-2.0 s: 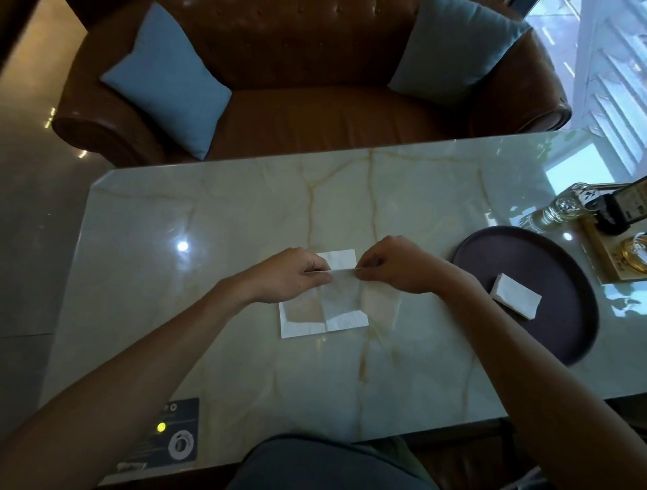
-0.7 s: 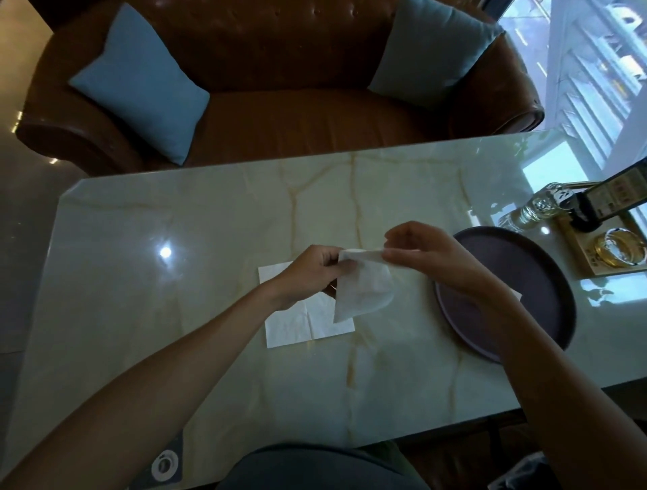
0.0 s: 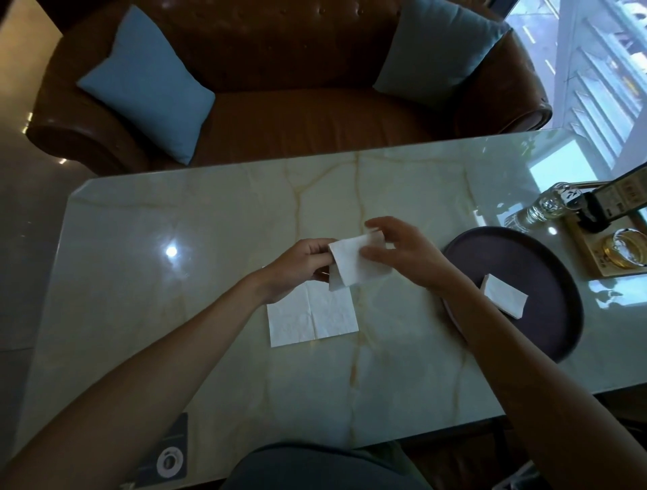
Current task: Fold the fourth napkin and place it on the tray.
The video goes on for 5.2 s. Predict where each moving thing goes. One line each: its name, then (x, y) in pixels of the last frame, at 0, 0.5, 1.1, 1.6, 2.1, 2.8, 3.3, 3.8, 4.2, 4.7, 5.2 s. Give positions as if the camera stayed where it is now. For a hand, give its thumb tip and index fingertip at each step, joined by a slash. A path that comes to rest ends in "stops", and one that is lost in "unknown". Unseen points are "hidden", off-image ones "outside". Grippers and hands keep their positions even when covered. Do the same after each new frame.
white paper napkin: (357, 260) (352, 269) (355, 266) (339, 258) (348, 258) (340, 241) (343, 248) (356, 264) (371, 276) (424, 285) (500, 283)
left hand: (338, 256)/(357, 250) (339, 245)/(347, 251) (344, 230)/(346, 246) (322, 219)/(326, 234) (324, 243)/(324, 235) (324, 252)/(330, 238) (329, 248)/(334, 242) (346, 250)/(348, 253) (364, 253)/(367, 260) (413, 265)/(415, 272) (473, 273)/(469, 274)
right hand: (363, 250)/(363, 229) (362, 245)/(363, 251) (359, 238)/(357, 248) (393, 229)/(386, 243) (356, 244)/(346, 247) (360, 256)/(356, 239) (363, 256)/(361, 244) (371, 255)/(369, 256) (378, 252)/(377, 261) (449, 268)/(433, 263) (512, 285)/(506, 289)

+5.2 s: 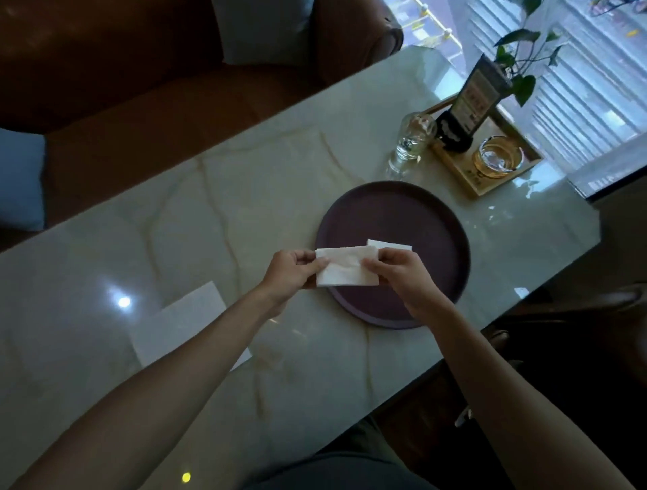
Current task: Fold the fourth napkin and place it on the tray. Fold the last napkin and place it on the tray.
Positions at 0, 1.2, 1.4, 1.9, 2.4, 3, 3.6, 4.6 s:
white paper napkin: (347, 266) (389, 255) (389, 255) (377, 262) stops
white paper napkin: (185, 327) (185, 327) (185, 327) (185, 327) (185, 327) (192, 349) (162, 351) (170, 334)
left hand: (325, 262)/(325, 262) (370, 248)/(364, 249) (367, 249)/(363, 250) (288, 260)/(285, 263) (169, 314)/(151, 317) (159, 350)/(155, 361) (118, 347)/(126, 346) (155, 340)/(161, 324)
right hand: (365, 260)/(363, 265) (409, 258)/(415, 257) (411, 258)/(413, 259) (367, 238)/(367, 239) (222, 298)/(243, 275) (205, 339)/(220, 330) (188, 329)/(192, 326) (173, 329)/(194, 306)

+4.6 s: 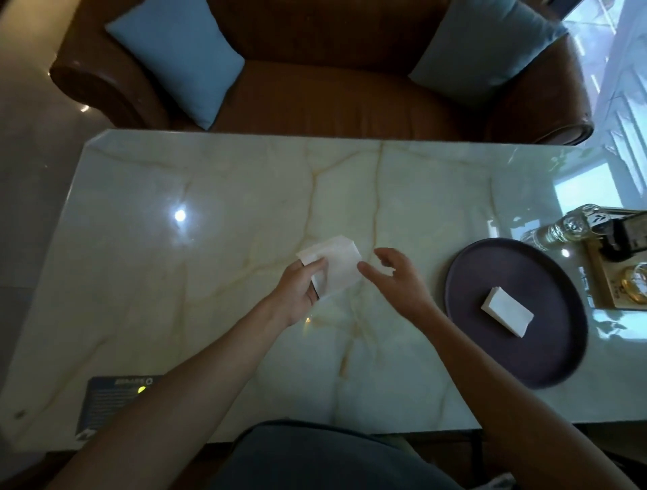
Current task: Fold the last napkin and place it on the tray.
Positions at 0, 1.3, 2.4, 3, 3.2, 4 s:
white paper napkin: (333, 266) (358, 274) (336, 251) (345, 248) (345, 239) (347, 251)
left hand: (329, 264)/(335, 254) (336, 253)/(334, 258) (315, 244)/(318, 246) (330, 242)/(340, 246) (330, 243)/(339, 243) (335, 246)/(320, 204)
right hand: (360, 264)/(371, 256) (377, 255)/(378, 261) (366, 232)/(359, 233) (364, 245)/(357, 242) (365, 249)/(359, 244) (369, 242)/(371, 214)

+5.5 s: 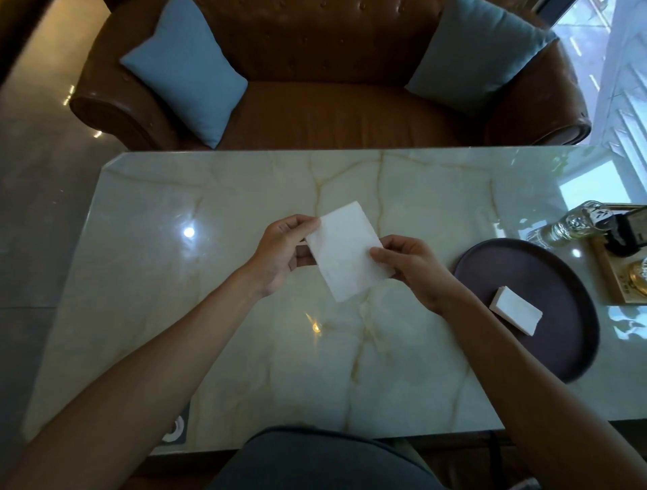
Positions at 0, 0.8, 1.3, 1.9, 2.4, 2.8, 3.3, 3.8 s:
white paper napkin: (348, 251) (354, 248) (381, 274) (456, 287) (521, 304) (529, 307) (522, 309) (520, 311)
left hand: (320, 224)/(322, 229) (344, 255)/(353, 248) (382, 254)/(382, 255) (454, 263)/(454, 267) (527, 284)/(520, 286) (511, 293)/(507, 290) (506, 295)/(506, 292) (502, 315)/(517, 282)
right hand: (372, 252)/(370, 255) (368, 254)/(369, 262) (394, 265)/(396, 273) (496, 290)/(496, 303) (550, 310)/(530, 314) (549, 315)/(542, 320) (541, 318)/(538, 324) (516, 331)/(538, 299)

